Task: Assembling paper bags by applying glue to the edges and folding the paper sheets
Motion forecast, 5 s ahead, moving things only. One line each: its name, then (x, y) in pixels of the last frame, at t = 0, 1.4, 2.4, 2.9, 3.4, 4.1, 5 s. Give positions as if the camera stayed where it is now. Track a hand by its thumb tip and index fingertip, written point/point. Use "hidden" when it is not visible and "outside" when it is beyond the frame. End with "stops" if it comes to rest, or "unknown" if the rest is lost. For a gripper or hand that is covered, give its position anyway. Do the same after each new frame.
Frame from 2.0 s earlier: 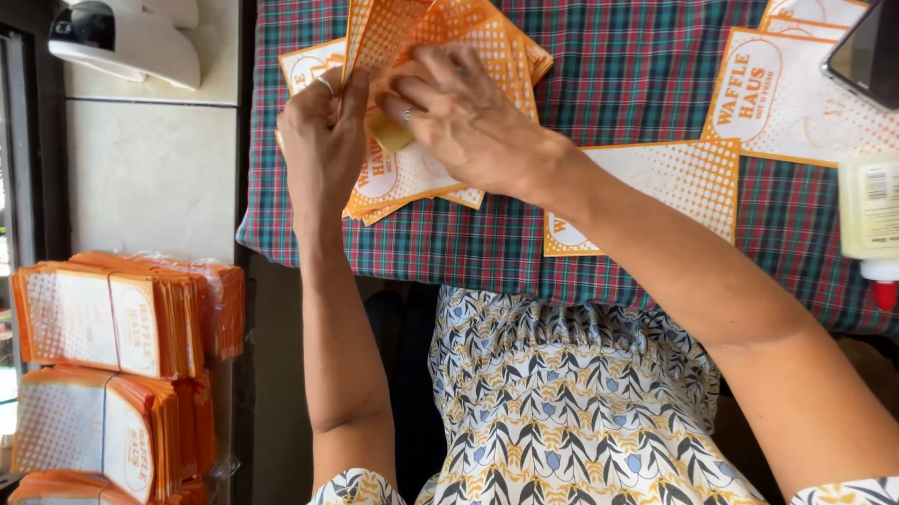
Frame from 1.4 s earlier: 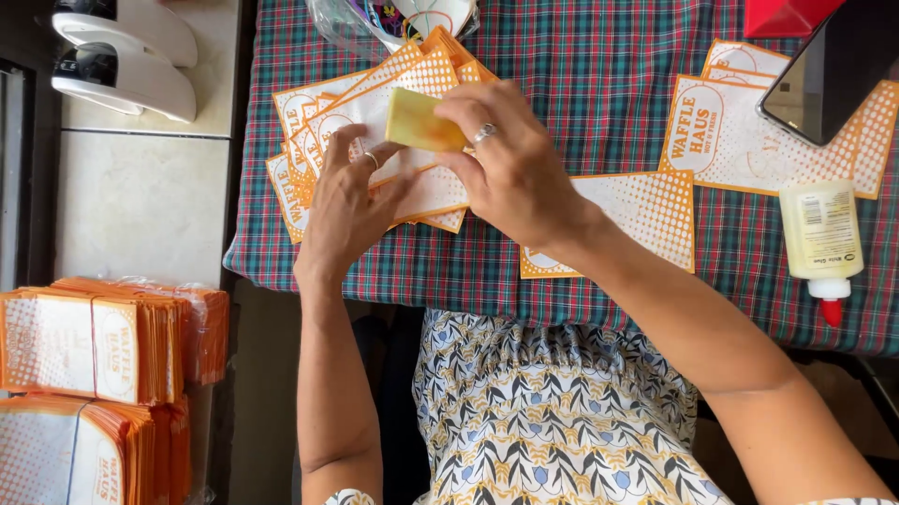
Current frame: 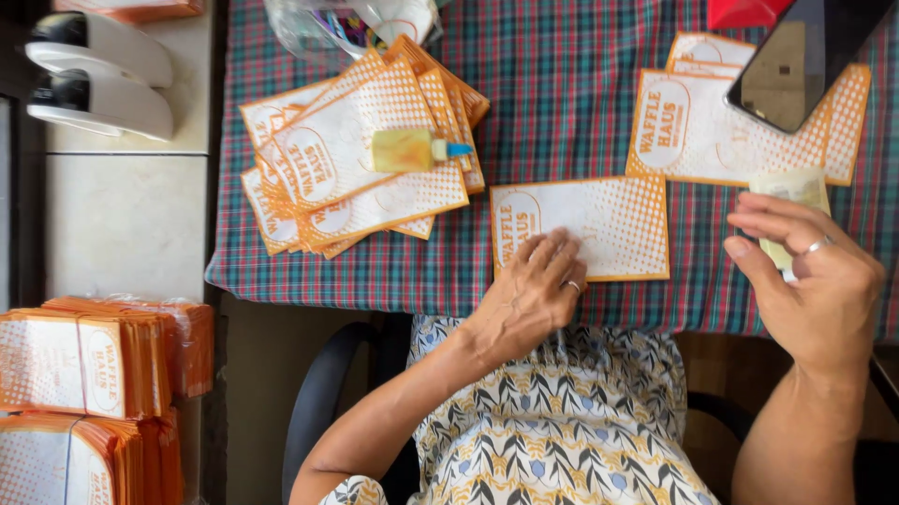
large white glue bottle with red tip: (789, 203) (794, 232) (767, 176) (820, 277) (815, 213) (774, 207) (785, 277)
orange and white Waffle Haus paper bag: (580, 229) (582, 231) (574, 185) (572, 183) (573, 187) (583, 185) (583, 216)
left hand: (565, 281)/(578, 264) (627, 248)/(611, 224) (638, 262)/(632, 187) stops
right hand: (729, 232)/(738, 221) (790, 242)/(856, 195) (744, 178)/(808, 177) (816, 314)/(837, 307) (790, 226)/(858, 199) (744, 214)/(817, 222) (758, 287)/(833, 283)

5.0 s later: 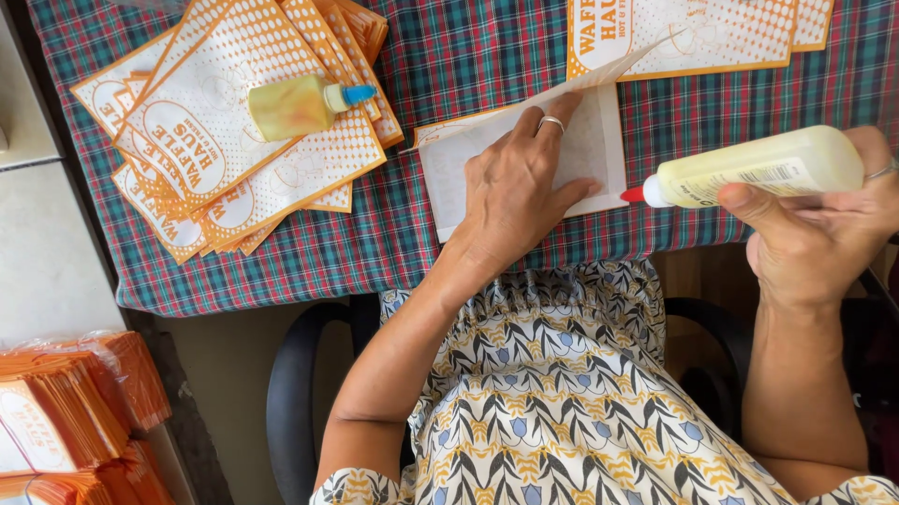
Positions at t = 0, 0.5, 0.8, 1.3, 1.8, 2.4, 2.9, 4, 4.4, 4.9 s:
small yellow glue bottle with blue tip: (299, 107) (299, 107) (299, 107) (299, 107) (299, 107) (299, 107) (299, 107) (299, 107) (309, 89) (216, 79)
large white glue bottle with red tip: (756, 170) (604, 210) (525, 220) (801, 112) stops
orange and white Waffle Haus paper bag: (523, 140) (531, 145) (527, 164) (541, 155) (525, 159) (526, 158) (523, 159) (526, 197) (552, 93) (307, 118)
left hand: (595, 184)/(573, 94) (558, 142)/(586, 118) (552, 121)/(540, 167) (572, 186)/(560, 158) (485, 239)/(499, 225) (472, 238)/(490, 216) (495, 219)/(485, 220) (464, 182)/(415, 169) (308, 116)/(252, 40) (231, 108)/(195, 70)
right hand: (726, 185)/(806, 165) (579, 224)/(626, 203) (504, 241)/(538, 207) (792, 95)/(818, 64) (605, 203)/(604, 198) (604, 200)/(600, 202) (626, 202)/(600, 107) (517, 299)/(499, 208) (644, 126)/(588, 85) (309, 224)/(274, 105)

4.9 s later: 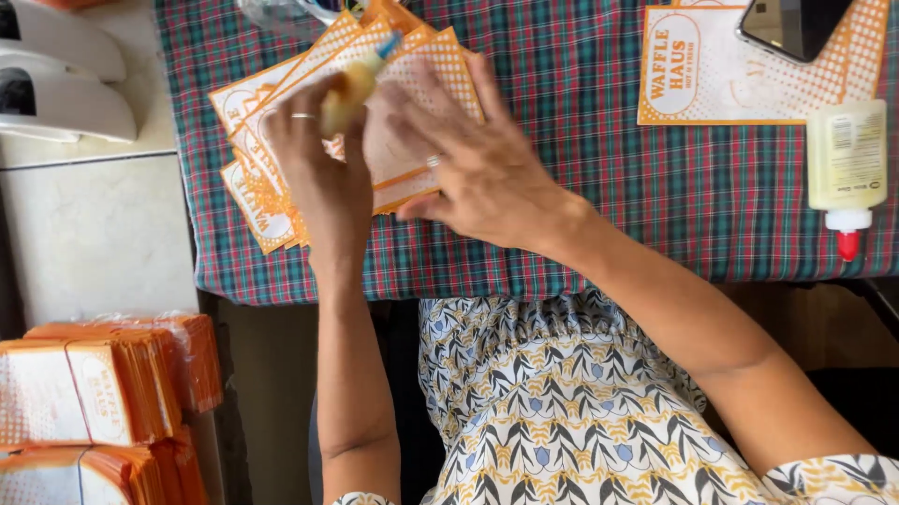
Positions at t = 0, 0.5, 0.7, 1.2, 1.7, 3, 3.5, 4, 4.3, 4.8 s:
small yellow glue bottle with blue tip: (348, 90) (385, 109) stops
large white glue bottle with red tip: (847, 161) (847, 161) (847, 161) (847, 161) (847, 161) (826, 130) (827, 122) (843, 185) (777, 200) (611, 222)
orange and white Waffle Haus paper bag: (742, 66) (685, 117) (648, 148) (639, 149) (655, 145) (611, 152) (607, 152) (603, 156) (603, 163) (610, 149)
left hand: (355, 115)/(341, 80) (610, 164)/(617, 137) (617, 194)/(622, 172) (603, 213)/(614, 198) (697, 205)/(672, 175) (670, 195)/(658, 108) (669, 198)/(652, 115) (668, 198)/(653, 112) (654, 169)/(626, 165) (659, 133)/(653, 157)
right hand: (389, 226)/(387, 117) (572, 230)/(610, 159) (669, 229)/(642, 184) (807, 185)/(803, 157) (738, 205)/(687, 192) (790, 141)/(868, 123) (789, 130)/(869, 114) (815, 199)/(868, 168) (749, 218)/(817, 202) (589, 237)/(615, 213)

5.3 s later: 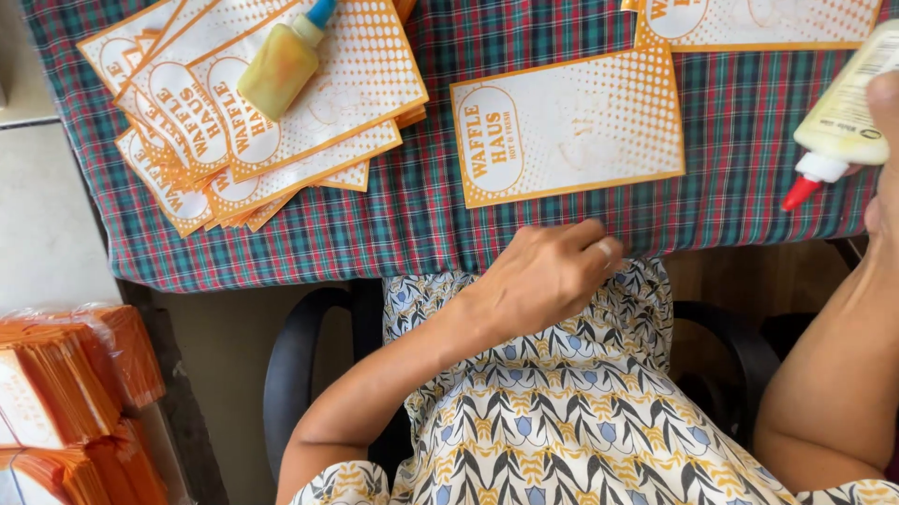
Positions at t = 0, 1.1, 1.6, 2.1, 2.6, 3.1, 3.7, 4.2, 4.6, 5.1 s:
small yellow glue bottle with blue tip: (281, 67) (281, 67) (281, 67) (281, 67) outside (266, 42) (264, 67) (22, 84) (274, 85) (304, 57)
orange and white Waffle Haus paper bag: (567, 128) (562, 130) (565, 131) (529, 195) (318, 57) (455, 98) (450, 130) (323, 90) (322, 72) (322, 72)
orange and white Waffle Haus paper bag: (759, 21) (759, 21) (759, 21) (759, 21) (759, 21) (759, 21) (759, 21) (759, 21) (759, 21) (766, 1)
left hand: (606, 255)/(614, 257) (543, 195)/(512, 194) (616, 188)/(521, 75) (336, 101)/(241, 23) (53, 48)/outside (278, 88)/(239, 38) (277, 97)/(239, 43) (61, 89)/(20, 76) (310, 98)/(265, 52) (406, 68)/(378, 35)
right hand: (866, 96)/(898, 61) (623, 159)/(639, 68) (616, 176)/(641, 63) (543, 265)/(510, 215) (422, 86)/(339, 74) (486, 138)/(483, 47) (483, 159)/(435, 124) (309, 230)/(295, 80) (555, 93)/outside (582, 129)/(675, 32)

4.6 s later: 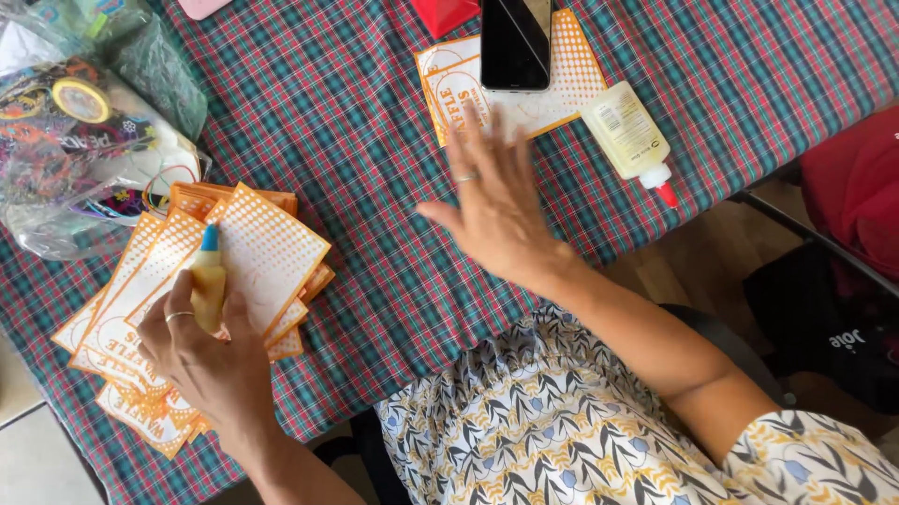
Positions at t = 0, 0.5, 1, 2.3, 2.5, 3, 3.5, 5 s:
small yellow glue bottle with blue tip: (208, 288) (216, 265) (200, 279) stops
large white glue bottle with red tip: (627, 135) (627, 135) (627, 135) (627, 135) (627, 135) (637, 107) (579, 150) (565, 229)
orange and white Waffle Haus paper bag: (520, 84) (518, 99) (452, 218) (447, 241) (450, 232) (449, 242) (444, 239) (430, 223)
left hand: (235, 288)/(188, 273) (288, 245)/(256, 236) (454, 273)/(440, 242) (554, 302)/(533, 294) (477, 258)/(482, 218) (488, 234)/(463, 186) (512, 237)/(460, 175) (480, 213)/(470, 217)
right hand: (414, 207)/(449, 120) (452, 220)/(476, 137) (486, 259)/(465, 247) (529, 205)/(492, 211) (544, 192)/(505, 188) (625, 124)/(626, 93) (567, 173)/(599, 137) (561, 237)/(593, 218)

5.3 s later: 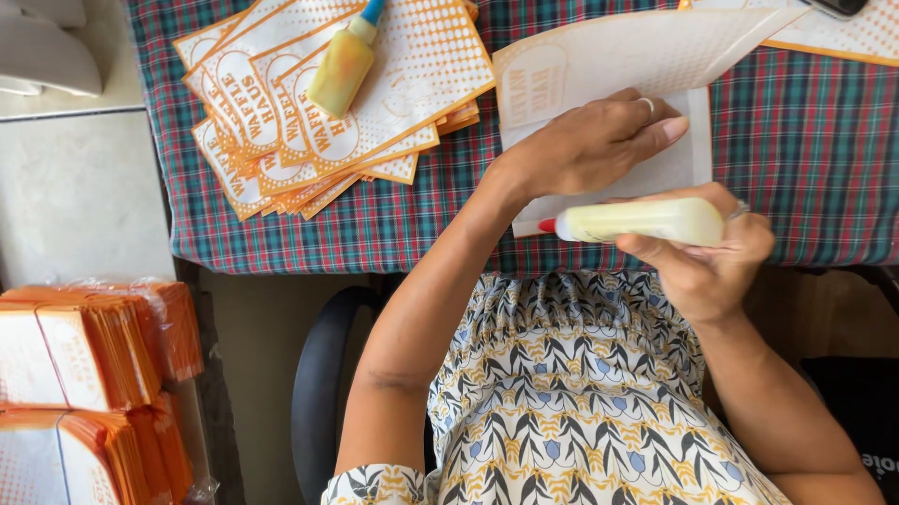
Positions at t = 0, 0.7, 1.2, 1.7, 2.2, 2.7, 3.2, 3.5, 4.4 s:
small yellow glue bottle with blue tip: (343, 67) (343, 67) (343, 67) (343, 67) (343, 67) (343, 67) (343, 67) (343, 67) (192, 46)
large white glue bottle with red tip: (641, 223) outside (882, 117) stops
orange and white Waffle Haus paper bag: (607, 123) (612, 155) (606, 156) (606, 156) (605, 153) (603, 158) (601, 164) (601, 167) (394, 71)
left hand: (679, 126)/(654, 150) (579, 236)/(587, 259) (538, 234)/(555, 218) (538, 237)/(553, 221) (562, 250)/(552, 219) (624, 188)/(596, 205) (528, 163)/(502, 117) (584, 188)/(491, 124) (226, 61)/(148, 48)
right hand: (622, 234)/(654, 219) outside (690, 209)/(689, 199) (685, 204)/(689, 200) (688, 198)/(690, 192) (697, 217)/(682, 99) (696, 219)/(688, 96) (694, 220)/(689, 96) (446, 102)/(382, 62)

